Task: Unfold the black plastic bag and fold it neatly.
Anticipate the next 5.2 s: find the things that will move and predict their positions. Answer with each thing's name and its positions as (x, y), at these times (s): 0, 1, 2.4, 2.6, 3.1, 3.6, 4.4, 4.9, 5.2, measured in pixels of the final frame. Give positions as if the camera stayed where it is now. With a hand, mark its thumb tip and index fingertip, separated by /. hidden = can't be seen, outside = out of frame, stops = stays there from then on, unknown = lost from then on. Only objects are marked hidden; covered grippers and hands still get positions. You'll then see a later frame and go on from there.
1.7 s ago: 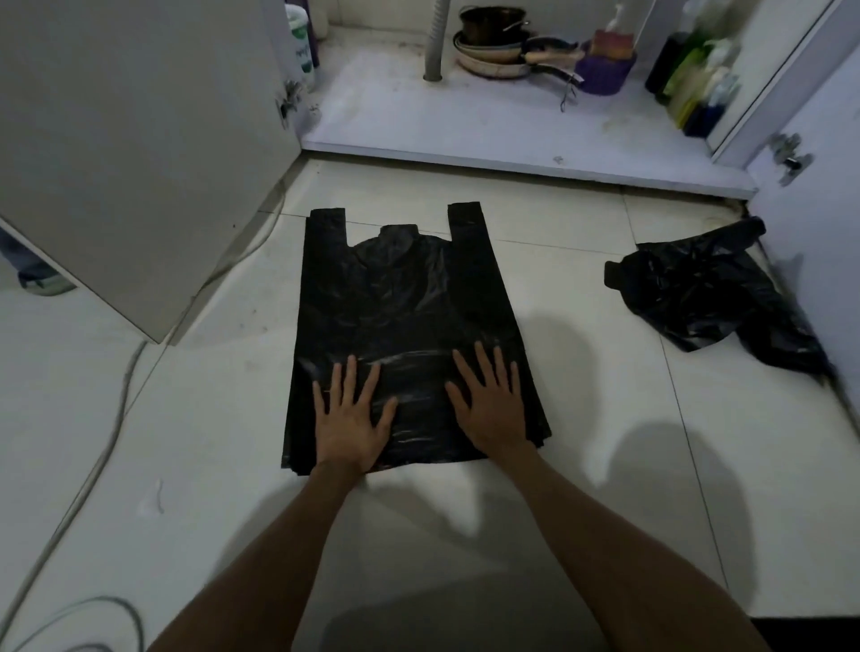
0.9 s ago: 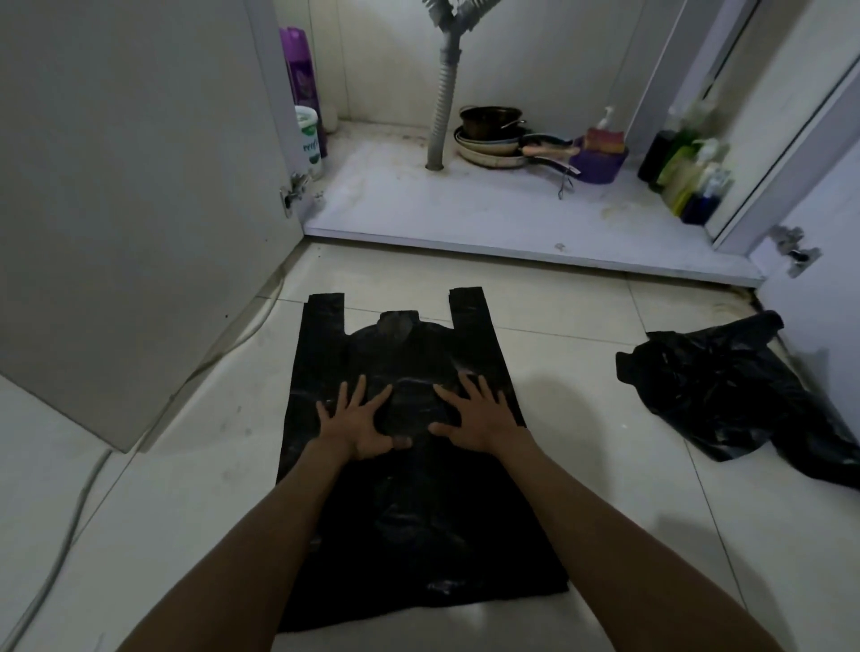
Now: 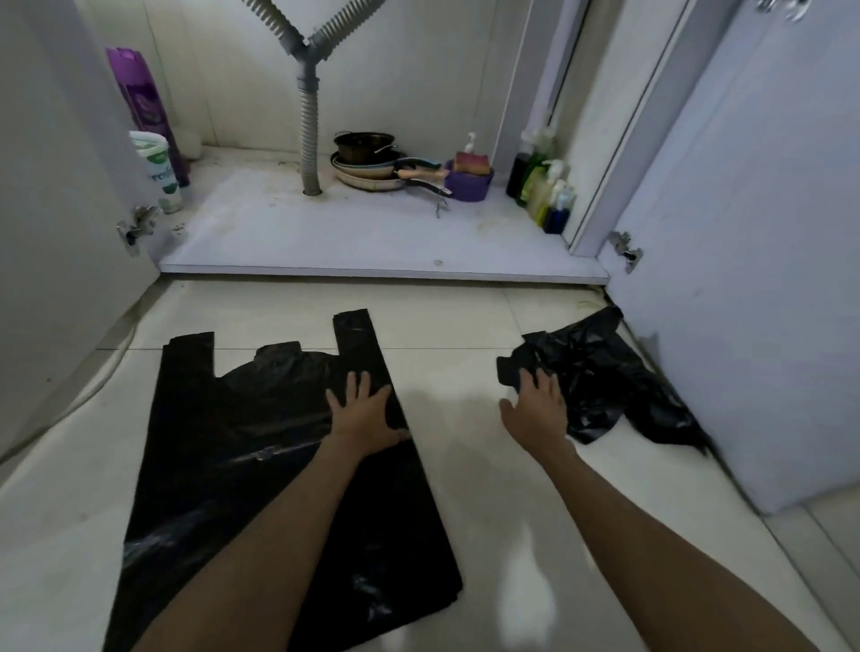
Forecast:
single black plastic bag: (602, 380) (603, 396) (388, 223) (373, 202) (351, 249) (307, 264) (258, 229) (260, 243) (246, 332)
left hand: (409, 431)/(388, 381) (548, 399)/(550, 399) (353, 122)/(342, 123) (293, 92)/(286, 109) (246, 154)/(213, 1) (208, 134)/(215, 148) (105, 121)/(100, 76) (175, 279)/(172, 243) (191, 420)/(203, 393)
right hand: (505, 400)/(527, 369) (619, 437)/(609, 420) (376, 139)/(394, 101) (399, 188)/(405, 168) (325, 125)/(319, 119) (274, 138)/(331, 158) (351, 152)/(343, 145) (347, 275)/(347, 268) (369, 392)/(347, 386)

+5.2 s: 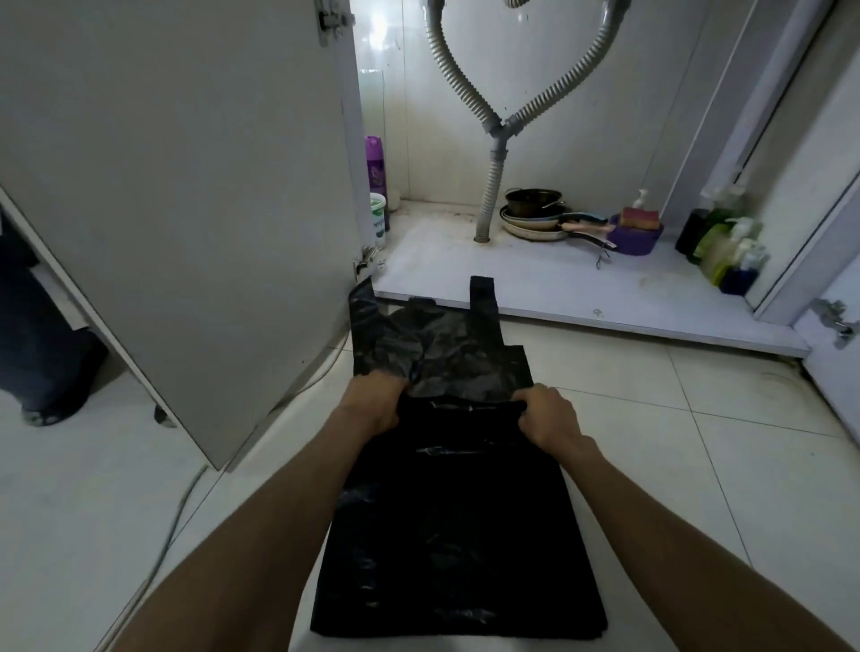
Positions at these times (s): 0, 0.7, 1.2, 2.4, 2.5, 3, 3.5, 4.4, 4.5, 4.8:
stack of black plastic bags: (457, 511) (457, 511) (457, 511) (457, 511) (457, 511) (457, 511) (457, 511) (457, 511) (457, 511) (456, 484)
single black plastic bag: (437, 350) (454, 427) (453, 453) (452, 482) stops
left hand: (394, 409)/(401, 390) (391, 496)/(394, 479) (361, 551)/(364, 532) (353, 572)/(359, 538) (340, 586)/(348, 554) (427, 583)/(430, 497) (359, 598)/(380, 480) (418, 459)/(387, 427) (418, 455)/(383, 425) (385, 455)/(343, 446)
right hand: (526, 418)/(507, 408) (541, 507)/(539, 499) (561, 540)/(560, 525) (582, 580)/(581, 585) (579, 587)/(576, 578) (469, 583)/(464, 490) (559, 583)/(543, 489) (507, 445)/(528, 421) (504, 443)/(527, 420) (523, 452)/(550, 435)

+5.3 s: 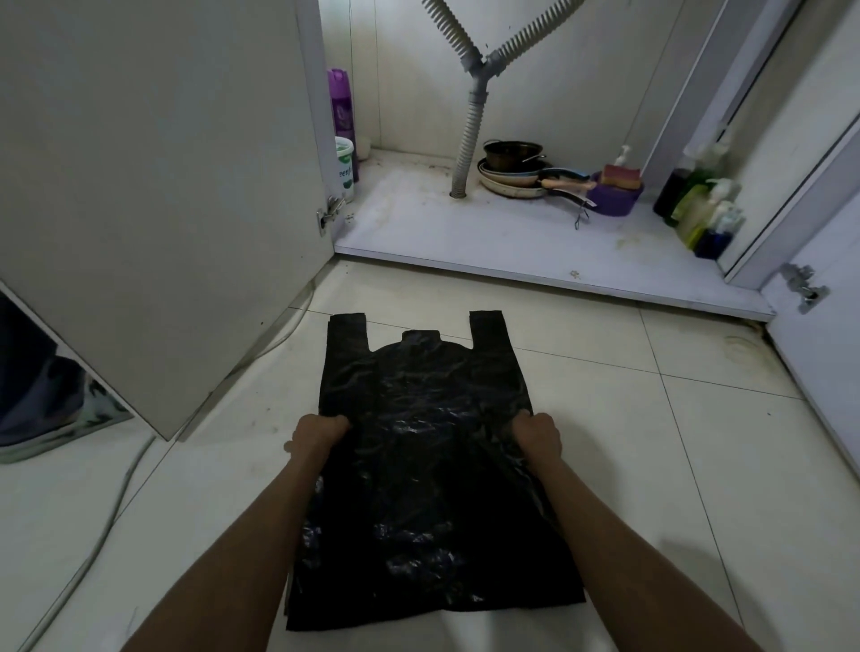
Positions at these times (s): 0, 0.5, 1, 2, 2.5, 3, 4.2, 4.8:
stack of black plastic bags: (427, 464) (437, 447) (471, 271) (446, 411) stops
single black plastic bag: (427, 457) (438, 441) hidden hidden hidden hidden hidden hidden
left hand: (352, 423)/(326, 431) (354, 393)/(340, 397) (359, 201)/(360, 203) (349, 463)/(316, 455) (346, 426)/(320, 412) (419, 447)/(393, 409) (424, 378)/(388, 344) (441, 414)/(398, 379)
right hand: (524, 413)/(529, 427) (532, 400)/(538, 411) (608, 229)/(600, 235) (551, 459)/(566, 465) (544, 443)/(570, 419) (470, 452)/(482, 423) (481, 375)/(512, 351) (459, 412)/(500, 382)

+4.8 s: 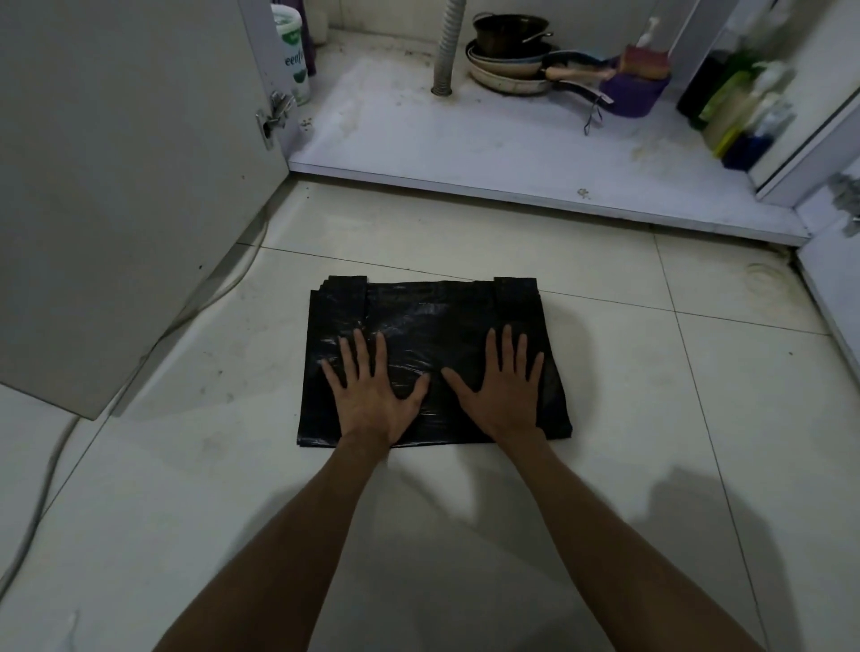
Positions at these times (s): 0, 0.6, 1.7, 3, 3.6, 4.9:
stack of black plastic bags: (433, 360) (435, 360) (482, 334) (470, 347) (474, 352) (450, 355)
left hand: (426, 373)/(374, 332) (343, 393)/(298, 386) (492, 346)/(483, 362) (417, 409)/(413, 384) (390, 407)/(399, 382) (463, 439)/(396, 373)
right hand: (448, 369)/(495, 330) (443, 386)/(484, 344) (452, 398)/(479, 364) (490, 354)/(495, 369) (505, 414)/(518, 428) (491, 398)/(484, 392)

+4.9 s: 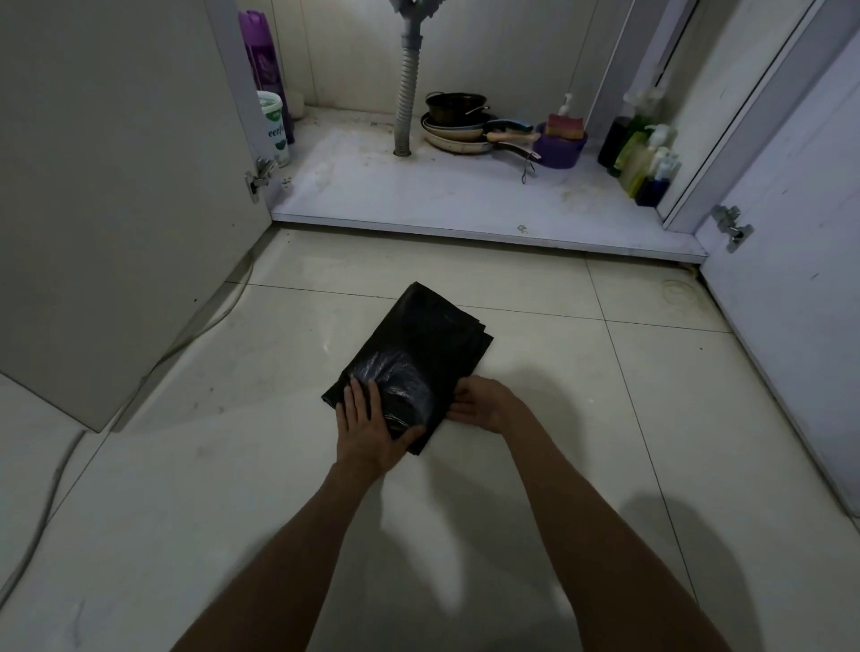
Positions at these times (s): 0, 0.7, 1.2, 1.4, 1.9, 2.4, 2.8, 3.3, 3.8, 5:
stack of black plastic bags: (414, 363) (413, 371) (407, 371) (412, 371) (438, 377) (438, 378) (438, 378) (438, 378) (438, 378) (459, 345)
left hand: (424, 424)/(368, 380) (410, 450)/(367, 370) (409, 416)/(364, 367) (394, 409)/(358, 359) (418, 392)/(395, 359) (423, 390)/(402, 358) (423, 390)/(405, 358) (420, 363)/(406, 337) (398, 367)/(358, 349) (393, 342)/(391, 312)
right hand: (450, 396)/(444, 393) (455, 349)/(471, 338) (456, 349)/(481, 339) (471, 369)/(485, 367) (496, 393)/(531, 355) (442, 370)/(445, 345) (444, 371)/(453, 343) (455, 361)/(470, 336) (466, 358)/(508, 339) (509, 355)/(515, 336)

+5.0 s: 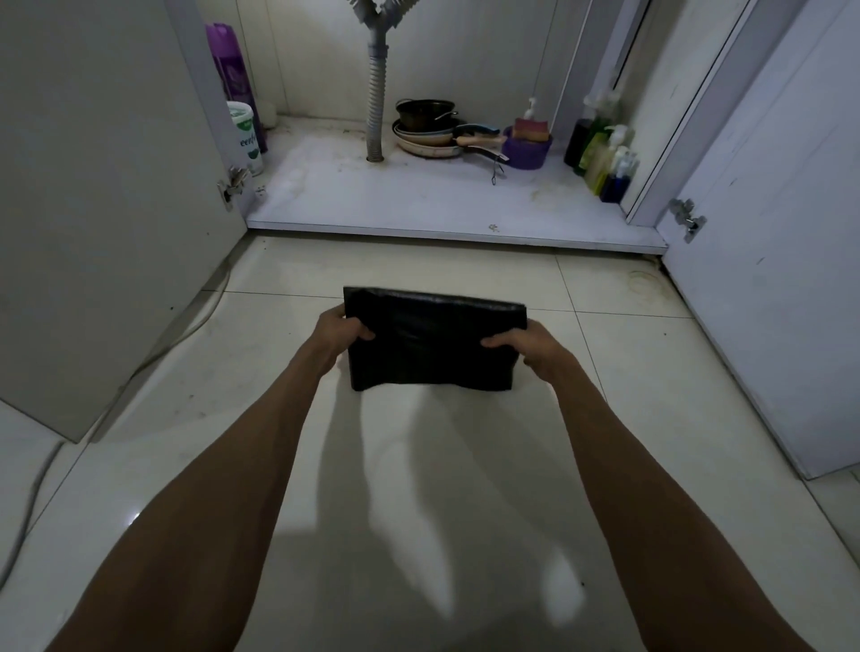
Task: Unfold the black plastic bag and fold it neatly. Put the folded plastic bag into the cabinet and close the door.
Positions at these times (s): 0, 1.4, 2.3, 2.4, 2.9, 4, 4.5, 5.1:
stack of black plastic bags: (434, 339) (583, 95) (411, 177) (409, 180) (407, 195) (415, 187) stops
left hand: (370, 339)/(367, 310) (532, 44)/(530, 31) (369, 157)/(359, 162) (365, 164)/(358, 165) (392, 207)/(379, 192) (403, 233)/(395, 206) (386, 49)/(371, 38) outside
right hand: (481, 345)/(487, 328) (627, 134)/(636, 134) (461, 174)/(476, 154) (458, 177)/(471, 153) (421, 208)/(437, 199) (454, 251)/(489, 237) (477, 74)/(525, 81) outside

